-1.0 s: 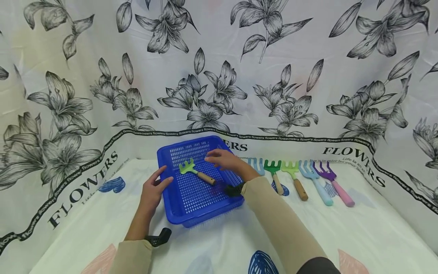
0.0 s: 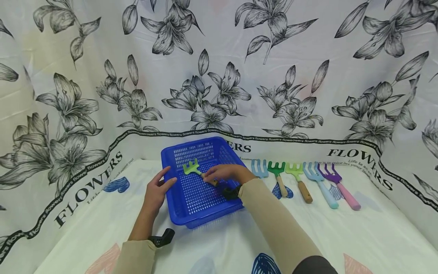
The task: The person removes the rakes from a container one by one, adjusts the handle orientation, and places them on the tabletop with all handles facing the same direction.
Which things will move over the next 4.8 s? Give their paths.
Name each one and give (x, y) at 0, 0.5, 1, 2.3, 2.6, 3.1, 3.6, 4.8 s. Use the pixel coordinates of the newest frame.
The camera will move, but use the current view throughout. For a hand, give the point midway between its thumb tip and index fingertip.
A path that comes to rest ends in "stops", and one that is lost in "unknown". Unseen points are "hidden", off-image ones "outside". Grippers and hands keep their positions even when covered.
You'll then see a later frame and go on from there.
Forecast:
light green hand rake with wooden handle: (201, 174) (201, 173) (202, 174) (222, 174) (223, 175) (232, 175) (236, 173) (271, 166)
right hand: (199, 180) (197, 185) (196, 184) (219, 169) (227, 166) (239, 165) (248, 163) (290, 162)

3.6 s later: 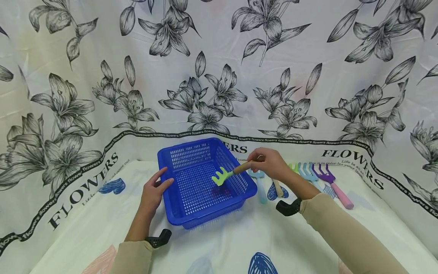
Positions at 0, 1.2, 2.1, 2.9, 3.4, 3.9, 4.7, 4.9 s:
light green hand rake with wooden handle: (233, 173) (267, 166) (301, 170) (326, 173) (340, 178) (349, 184) (356, 191) (355, 193)
right hand: (244, 163) (286, 162) (316, 174) (338, 181) (349, 186) (360, 192) (372, 202) (372, 206)

